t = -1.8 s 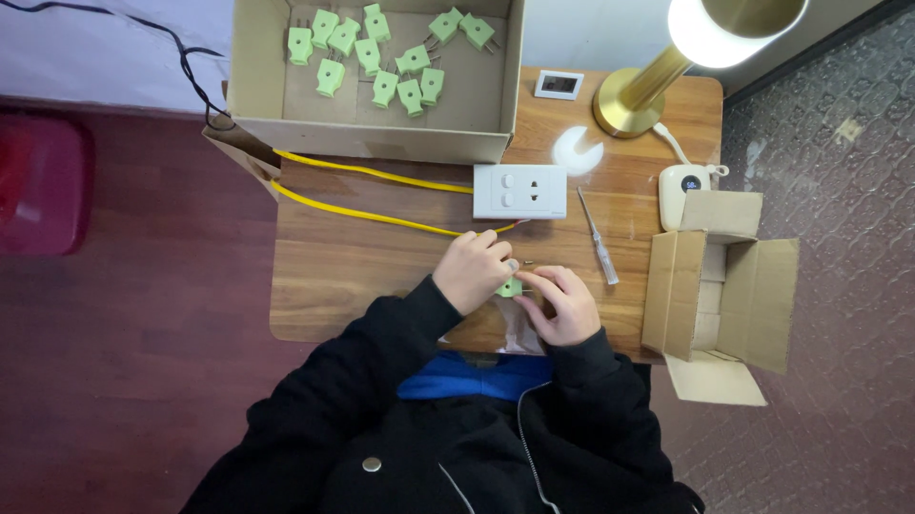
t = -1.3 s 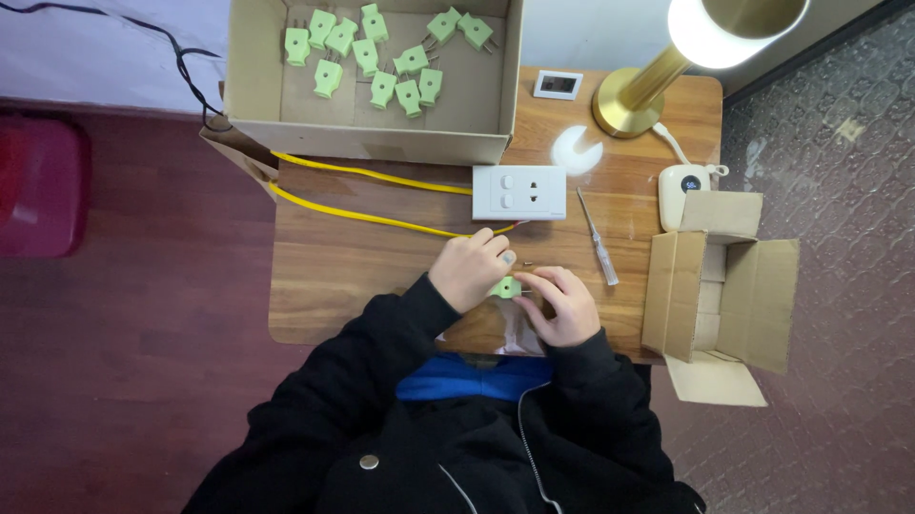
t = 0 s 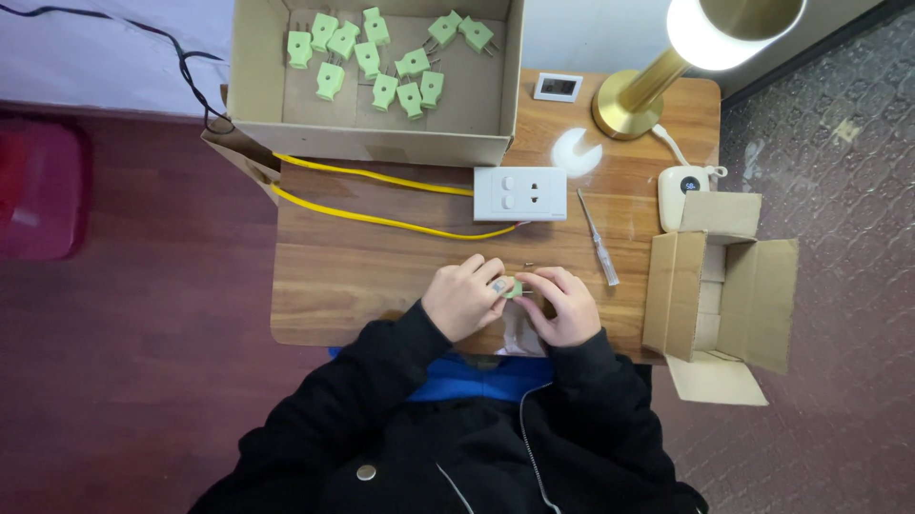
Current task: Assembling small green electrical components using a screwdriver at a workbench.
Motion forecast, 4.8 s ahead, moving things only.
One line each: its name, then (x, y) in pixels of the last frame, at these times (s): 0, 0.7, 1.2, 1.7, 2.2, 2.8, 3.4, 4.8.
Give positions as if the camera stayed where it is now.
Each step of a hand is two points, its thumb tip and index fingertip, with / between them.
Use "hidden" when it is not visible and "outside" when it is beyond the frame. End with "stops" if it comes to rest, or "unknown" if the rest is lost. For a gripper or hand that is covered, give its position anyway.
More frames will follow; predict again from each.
green two-pin plug: (509, 288) (506, 289) (507, 270) (499, 251) (506, 257) stops
clear-handled screwdriver: (599, 246) (599, 246) (599, 246) (599, 246) (599, 246) (599, 246) (599, 246) (551, 303)
tiny metal screw: (529, 264) (529, 264) (529, 264) (528, 264) (526, 263) (511, 259) hidden hidden
left hand: (503, 300)/(495, 290) (497, 299)/(499, 291) (495, 282)/(502, 261) (493, 259)/(496, 248) (499, 268)/(502, 251) (500, 269)/(504, 256) (501, 271)/(505, 258) (502, 272)/(500, 264)
right hand: (516, 297)/(518, 276) (518, 297)/(519, 272) (545, 276)/(541, 265) (533, 264)/(533, 264) (531, 262)/(530, 264) (513, 262)/(510, 266) (521, 264)/(522, 258) (565, 319)/(562, 312)

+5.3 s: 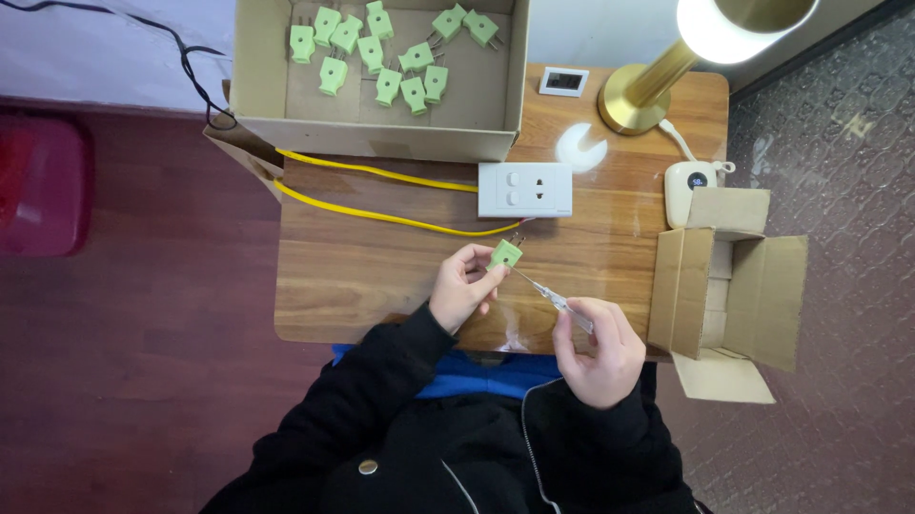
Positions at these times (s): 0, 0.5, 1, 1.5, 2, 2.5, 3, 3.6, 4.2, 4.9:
right hand: (565, 310)/(568, 304) (564, 306)/(563, 303) (554, 302)/(548, 283) (566, 301)/(554, 283) (568, 296)/(561, 264) (566, 306)/(558, 277) (567, 303)/(558, 279) (566, 298)/(557, 278) (556, 294)/(561, 300) (555, 300)/(556, 297)

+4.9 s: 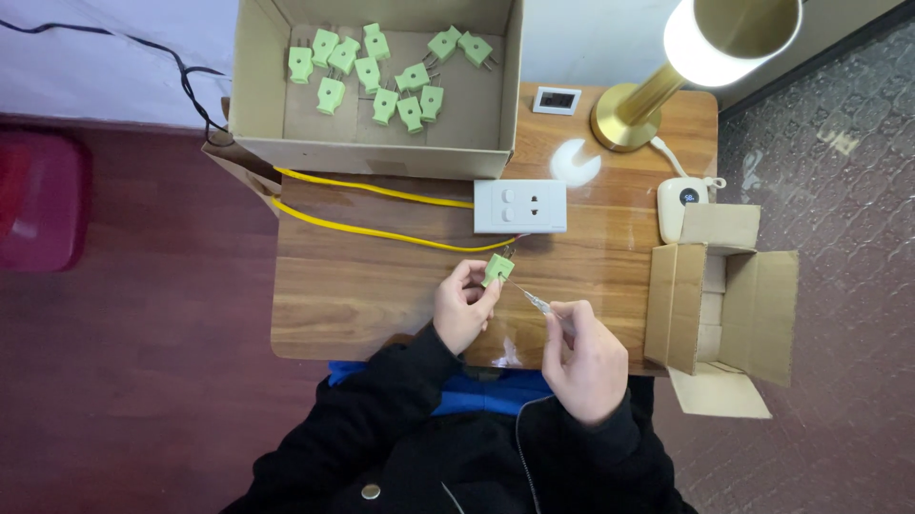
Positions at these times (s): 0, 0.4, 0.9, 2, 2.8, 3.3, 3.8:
clear-handled screwdriver: (540, 306) (543, 303) (545, 307) (541, 307) (543, 303) (604, 293) (597, 275)
right hand: (551, 317)/(552, 314) (555, 308)/(566, 325) (552, 318)/(556, 317) (548, 318)/(546, 316) (551, 309)/(554, 314) (610, 301)/(620, 304) (601, 291)/(610, 289)

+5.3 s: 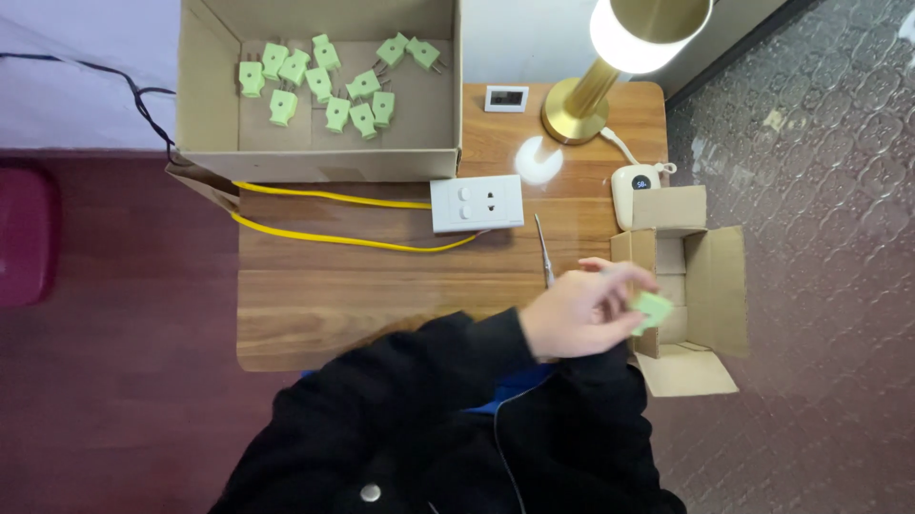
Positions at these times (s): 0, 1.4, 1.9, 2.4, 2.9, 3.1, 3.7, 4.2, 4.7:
green two-pin plug: (649, 310) hidden hidden hidden hidden (661, 346) (661, 346) (661, 346) hidden
green two-pin plug: (392, 50) (392, 50) (392, 50) (392, 50) (392, 50) (397, 44) (384, 35) (433, 279) (459, 300)
left hand: (638, 318)/(653, 288) (710, 357)/(710, 365) (467, 307)/(493, 280) (418, 280)/(444, 258) (370, 26)/(365, 38) (388, 61)/(386, 54) (387, 53)/(381, 32) (442, 297)/(430, 268) (465, 315)/(452, 292)
right hand: (572, 281)/(582, 268) (577, 263)/(577, 257) (561, 266)/(564, 258) stops

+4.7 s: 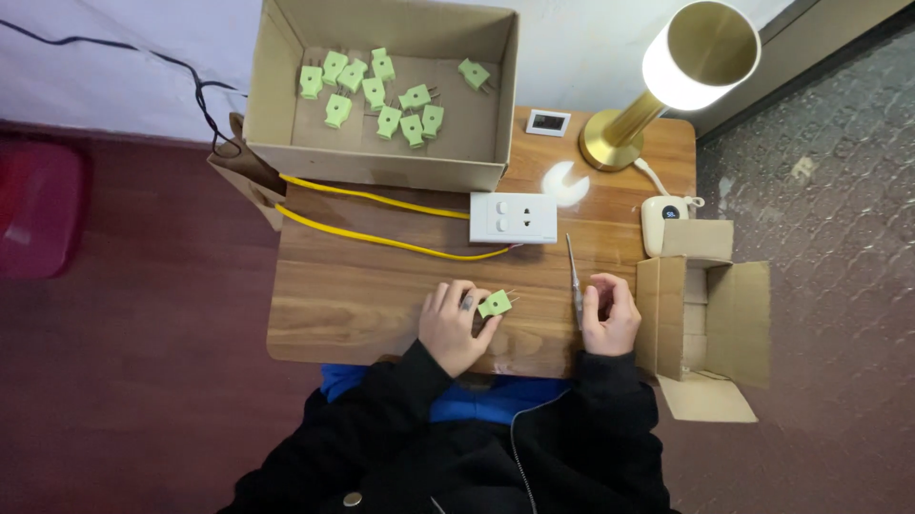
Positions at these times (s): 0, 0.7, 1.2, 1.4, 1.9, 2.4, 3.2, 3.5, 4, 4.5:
clear-handled screwdriver: (575, 286) (580, 286) (574, 301) (540, 299) (532, 289) (526, 287) (529, 291) (525, 290) stops
left hand: (496, 321)/(486, 297) (504, 311)/(490, 290) stops
right hand: (590, 288)/(592, 279) (577, 296)/(591, 306) (570, 298)/(577, 297) (528, 295)/(536, 290) (521, 286)/(535, 283) (515, 278)/(532, 277) (517, 279)/(534, 284) (513, 280)/(530, 279) (509, 295)/(499, 294) (508, 301)/(518, 293)

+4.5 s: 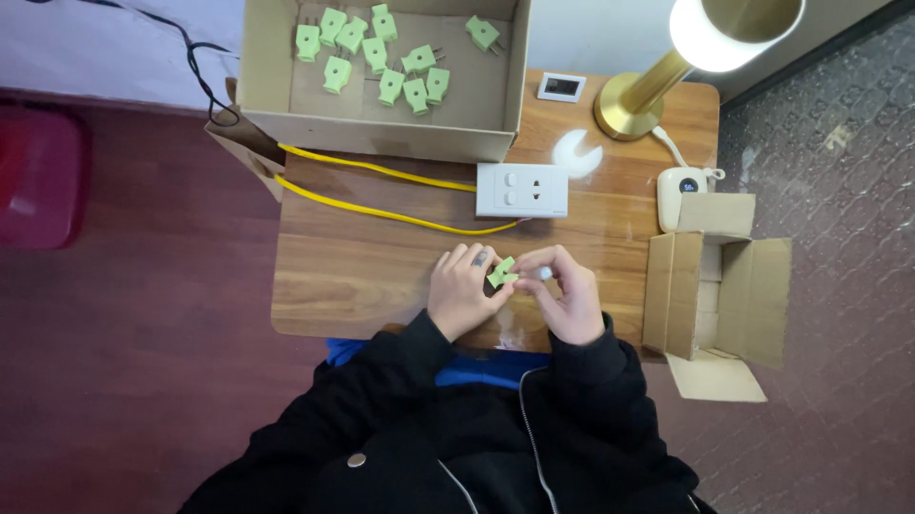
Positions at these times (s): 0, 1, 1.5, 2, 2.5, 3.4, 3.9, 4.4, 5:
right hand: (514, 279)/(524, 271) (512, 283)/(528, 266) (520, 277)/(518, 248) (540, 263)/(515, 240) (523, 270)/(517, 264) (529, 274)/(529, 243) (551, 262)/(525, 253) (531, 274)/(522, 264) (530, 268)/(533, 257)

